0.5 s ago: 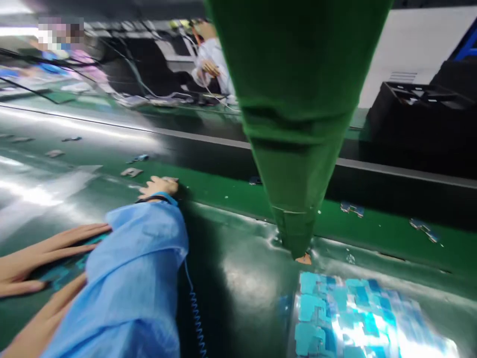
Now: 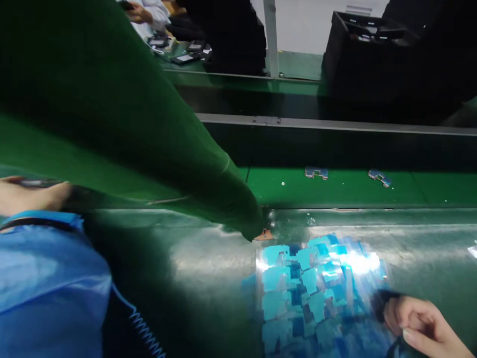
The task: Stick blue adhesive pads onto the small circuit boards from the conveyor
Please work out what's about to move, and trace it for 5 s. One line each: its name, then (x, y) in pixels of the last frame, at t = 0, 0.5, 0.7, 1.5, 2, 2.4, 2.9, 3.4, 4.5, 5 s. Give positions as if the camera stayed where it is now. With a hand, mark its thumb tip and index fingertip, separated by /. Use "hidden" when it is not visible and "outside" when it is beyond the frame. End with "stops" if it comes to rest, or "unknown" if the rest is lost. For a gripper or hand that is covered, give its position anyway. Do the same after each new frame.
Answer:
small circuit board: hidden (118, 185) (131, 203) outside outside outside outside outside outside outside
blue adhesive pad: (376, 310) (373, 320) (377, 321) outside outside outside stops
right hand: (403, 332)/(404, 338) (398, 327)/(394, 319) (400, 328)/(394, 315) outside outside outside outside outside stops

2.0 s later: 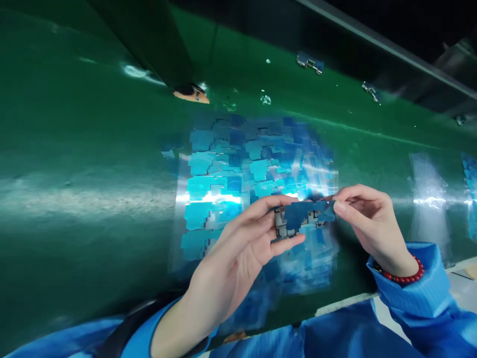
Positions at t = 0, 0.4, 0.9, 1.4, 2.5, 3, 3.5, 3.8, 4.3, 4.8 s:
small circuit board: hidden hidden hidden (304, 212) (311, 208) (313, 206) (313, 206) (312, 207) (316, 205) (324, 203)
blue adhesive pad: (308, 214) (308, 217) (305, 215) (304, 217) (306, 213) (307, 213) (308, 212) (312, 206) (316, 204) (325, 202)
left hand: (272, 209)/(296, 202) (281, 221)/(304, 205) (280, 221)/(301, 201) (279, 219)/(301, 204) (283, 226)/(302, 210) (284, 230)/(303, 202) (289, 235)/(305, 204) (301, 225)/(304, 202) (300, 224)/(303, 202) (300, 220)/(303, 200)
right hand: (332, 208)/(335, 202) (327, 214)/(332, 208) stops

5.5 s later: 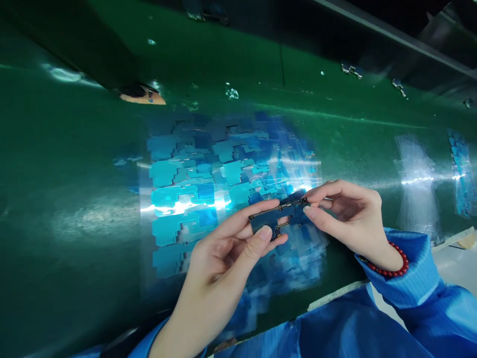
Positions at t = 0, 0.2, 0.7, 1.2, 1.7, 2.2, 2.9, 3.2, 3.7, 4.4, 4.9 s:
small circuit board: (279, 217) (280, 216) (278, 216) (283, 218) (277, 208) (280, 204) (318, 83) (381, 92) stops
blue adhesive pad: (279, 216) (280, 215) (278, 215) (283, 217) (277, 207) (279, 203) (318, 83) (381, 92) stops
blue adhesive pad: hidden hidden hidden hidden hidden hidden hidden (247, 187) (252, 204) (263, 210) (274, 220)
left hand: (275, 225)/(275, 202) (272, 225)/(273, 202) (272, 222)/(275, 201) (277, 224)/(278, 203) (267, 228)/(270, 200) (268, 226)/(267, 197) unknown
right hand: (305, 213)/(310, 206) (305, 212)/(311, 204) (314, 194)/(317, 189) (303, 211)/(296, 202) (299, 212)/(289, 187) (300, 218)/(287, 194) (311, 120)/(313, 90) (273, 215)/(258, 184) (271, 244)/(250, 198) (289, 229)/(274, 234) (295, 229)/(292, 216)

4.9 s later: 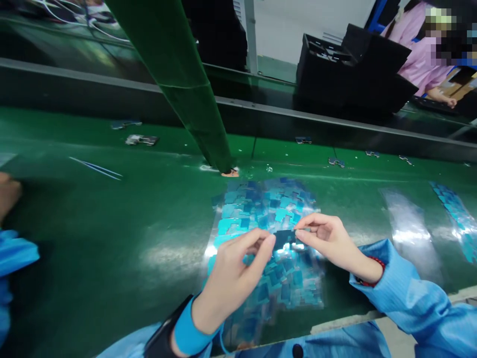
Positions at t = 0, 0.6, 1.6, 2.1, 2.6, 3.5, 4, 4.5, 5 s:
small circuit board: (142, 140) (142, 140) hidden hidden (267, 198) (292, 214) stops
blue adhesive pad: (286, 239) (289, 236) (304, 226) (308, 219) (320, 223) (296, 239) stops
left hand: (272, 239)/(271, 259) (256, 234)/(255, 257) unknown
right hand: (295, 235)/(295, 232) (305, 234)/(309, 237) (324, 219)/(324, 228) (332, 219)/(327, 222) (342, 221)/(343, 224) (311, 232)/(314, 232) (311, 232)/(313, 233) stops

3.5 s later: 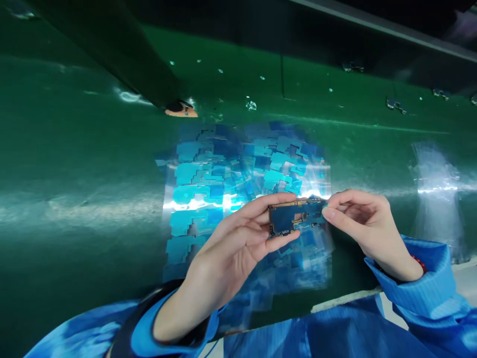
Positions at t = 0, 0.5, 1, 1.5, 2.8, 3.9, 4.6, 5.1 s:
left hand: (271, 230)/(292, 201) (280, 238)/(283, 263) (281, 233)/(293, 230) (279, 233)/(294, 231) (268, 213)/(292, 207) (288, 218)/(294, 199) stops
right hand: (323, 212)/(328, 214) (322, 213)/(326, 215) (321, 215)/(325, 215) (320, 217)/(325, 214) (320, 216)/(325, 214) (319, 216)/(324, 213) (320, 211)/(325, 211) (328, 218)/(310, 210)

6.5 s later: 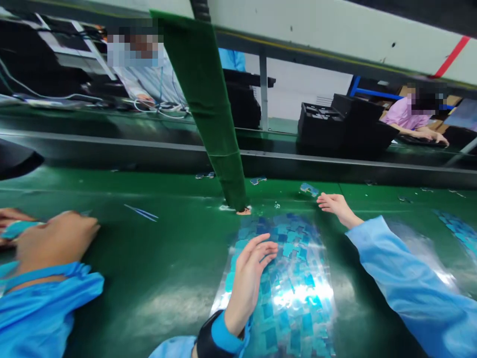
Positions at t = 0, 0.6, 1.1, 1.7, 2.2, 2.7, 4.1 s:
blue adhesive pad: hidden hidden (295, 266) (300, 275) (296, 275) (318, 278) (336, 245)
left hand: (270, 245)/(270, 236) (275, 245)/(275, 241) (299, 259)/(297, 271) (300, 261)/(309, 268) (295, 254)/(303, 257) (293, 250)/(276, 237) (282, 249)/(273, 229)
right hand: (320, 193)/(319, 201) (312, 284)/(302, 277) (322, 319)/(304, 289) (318, 272)/(314, 267) (319, 283)/(313, 283) (327, 272)/(328, 271) (349, 246)/(345, 245)

